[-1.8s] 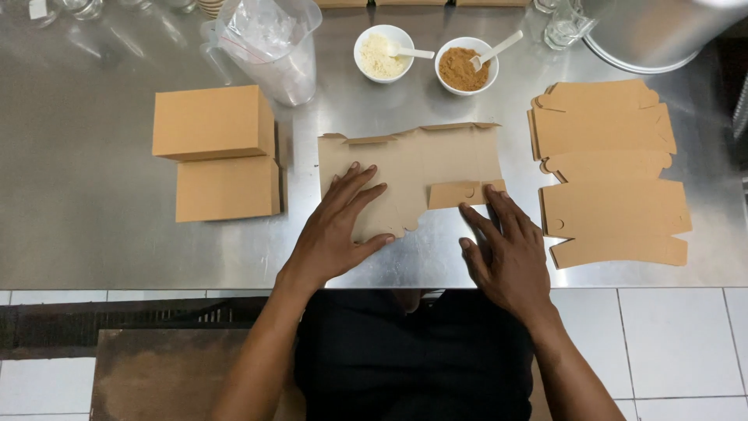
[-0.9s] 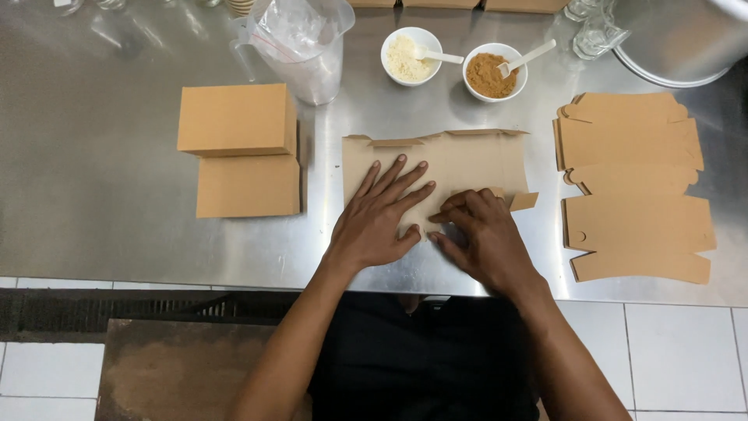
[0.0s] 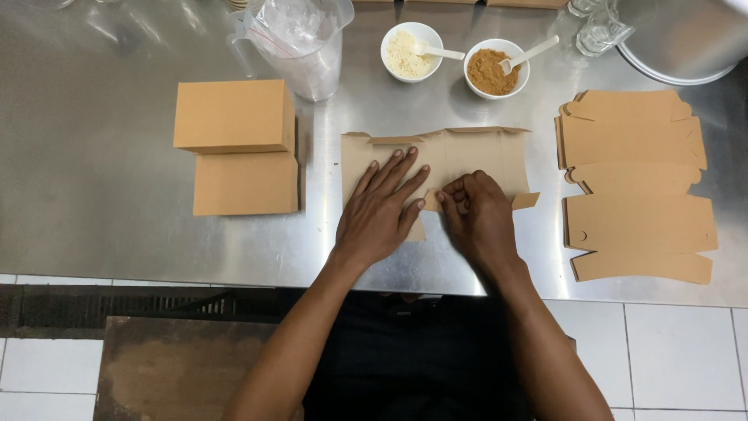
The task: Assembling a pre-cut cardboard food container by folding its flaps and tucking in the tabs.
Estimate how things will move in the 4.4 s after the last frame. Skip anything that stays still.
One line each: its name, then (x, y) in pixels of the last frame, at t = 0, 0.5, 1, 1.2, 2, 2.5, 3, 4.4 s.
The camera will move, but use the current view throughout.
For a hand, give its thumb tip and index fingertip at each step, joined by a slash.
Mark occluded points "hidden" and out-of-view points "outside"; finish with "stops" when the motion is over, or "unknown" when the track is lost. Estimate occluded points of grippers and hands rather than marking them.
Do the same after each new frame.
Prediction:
left hand: (423, 201)/(429, 170) (408, 198)/(429, 169) (405, 198)/(428, 169) (403, 199)/(428, 170) (418, 200)/(429, 170) (420, 202)/(427, 170) (420, 212)/(419, 193) (381, 211)/(386, 201)
right hand: (440, 195)/(446, 195) (420, 202)/(448, 166) (430, 208)/(449, 155) (443, 212)/(452, 153) (428, 211)/(446, 158) (449, 215)/(455, 154) (444, 212)/(432, 204) (419, 224)/(425, 214)

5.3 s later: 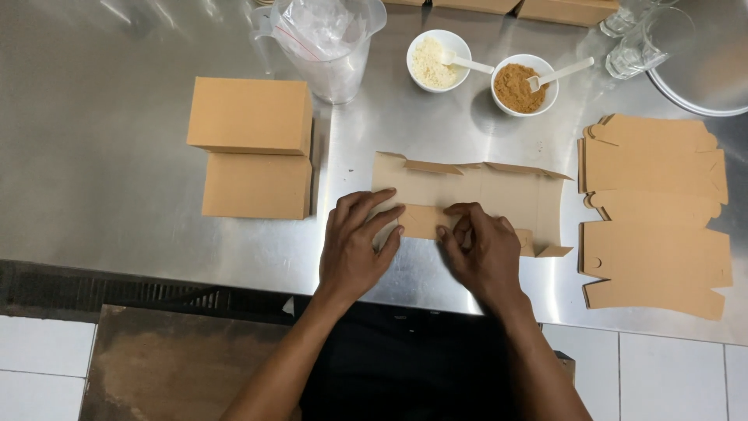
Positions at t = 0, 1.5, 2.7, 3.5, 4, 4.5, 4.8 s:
left hand: (400, 227)/(403, 210) (393, 232)/(399, 209) (405, 234)/(401, 215) (389, 254)/(401, 212) (383, 265)/(389, 219) (381, 255)/(377, 238) (381, 251)/(376, 239)
right hand: (441, 230)/(450, 215) (436, 239)/(440, 218) (445, 240)/(439, 216) (443, 240)/(438, 219) (440, 241)/(436, 228) (407, 254)/(398, 235) (398, 247)/(399, 235)

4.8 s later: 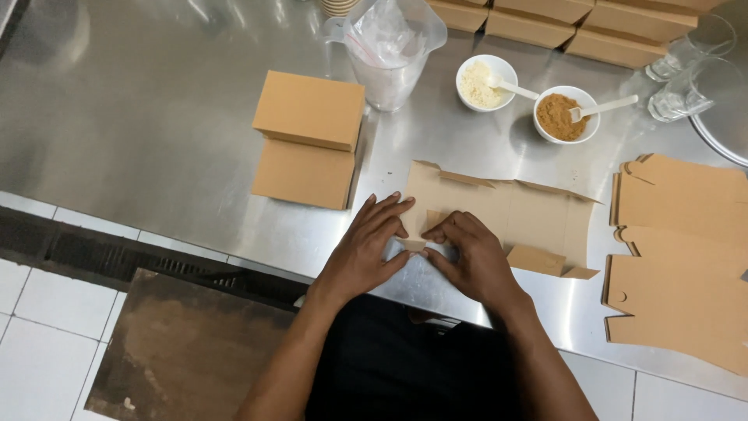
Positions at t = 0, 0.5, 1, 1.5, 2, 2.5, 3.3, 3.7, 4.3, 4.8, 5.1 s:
left hand: (409, 252)/(406, 240) (405, 237)/(398, 236) (407, 233)/(395, 238) (412, 234)/(398, 239) (400, 235)/(396, 238) (398, 235)/(395, 238) (413, 232)/(396, 236) (401, 234)/(395, 236) (396, 236)/(397, 233) (394, 231)/(399, 227) (386, 231)/(396, 215)
right hand: (425, 252)/(428, 240) (425, 240)/(429, 237) (422, 235)/(429, 229) (425, 229)/(430, 229) (426, 228)/(431, 228) (411, 233)/(429, 225) (423, 236)/(428, 225) (429, 237)/(429, 222) (422, 238)/(431, 222) (453, 254)/(451, 270) (526, 288)/(541, 292)

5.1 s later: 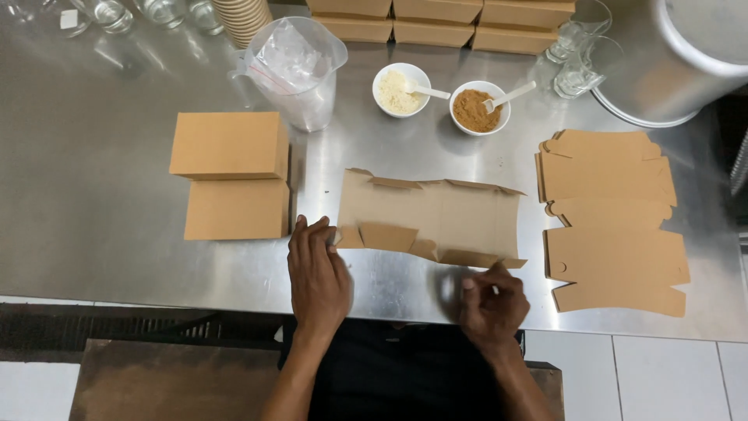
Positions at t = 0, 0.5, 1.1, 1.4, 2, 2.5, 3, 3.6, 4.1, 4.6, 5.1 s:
brown pre-cut cardboard food container: (430, 218) (432, 221) (430, 221) (430, 220) (433, 218) (429, 220) (433, 225) (440, 237) (437, 240) (444, 243) (447, 240)
left hand: (328, 250)/(335, 232) (388, 265)/(388, 227) (478, 263)/(480, 254) (479, 259)/(478, 260) (482, 258)/(480, 257) (489, 263)/(489, 247) (497, 256)/(500, 253) (504, 247)/(512, 252) (503, 244)/(503, 249) (517, 255)/(515, 256) (520, 255)/(516, 256)
right hand: (469, 279)/(484, 279) (517, 270)/(523, 255) (519, 264)/(524, 251) (517, 262)/(528, 249) (518, 263)/(522, 256) (507, 266)/(522, 260) (505, 264)/(511, 268) (504, 257)/(517, 246) (519, 256)/(509, 246) (516, 254)/(515, 253) (516, 253)/(516, 255)

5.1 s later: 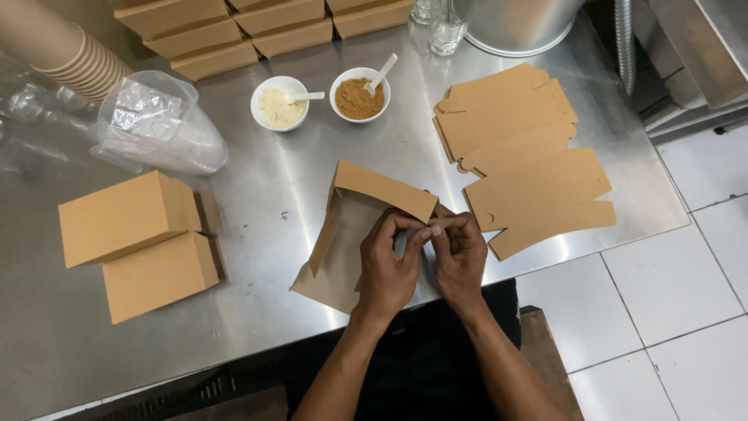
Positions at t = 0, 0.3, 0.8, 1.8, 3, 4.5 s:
brown pre-cut cardboard food container: (360, 234) (358, 232) (358, 234) (360, 239) (337, 235) (316, 248)
left hand: (425, 225)/(424, 228) (421, 223)/(421, 225) (421, 222)/(421, 224) (418, 226)/(425, 230) (403, 276)/(406, 275) (391, 265)/(374, 247)
right hand: (433, 222)/(434, 224) (431, 221)/(427, 218) (438, 225)/(434, 222) (425, 232)/(427, 226) (426, 207)/(431, 178) (398, 246)/(401, 243)

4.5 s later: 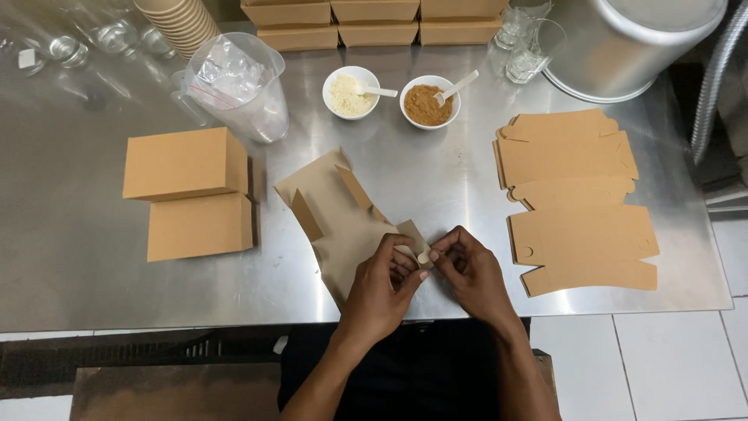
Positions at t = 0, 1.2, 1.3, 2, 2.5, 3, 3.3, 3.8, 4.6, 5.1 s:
left hand: (426, 272)/(412, 250) (410, 279)/(410, 265) (409, 275)/(409, 267) (415, 271)/(410, 266) (418, 267)/(414, 266) (418, 264)/(412, 266) (413, 263)/(413, 260) (421, 261)/(417, 262) (373, 209)/(367, 217) (358, 206)/(361, 213)
right hand: (433, 255)/(436, 253) (423, 265)/(437, 261) (423, 266)/(438, 264) (422, 266)/(433, 270) (423, 264)/(435, 263) (424, 264)/(435, 270) (424, 266)/(432, 265) (421, 265)/(429, 269) (416, 267)/(416, 269) (389, 231)/(375, 228)

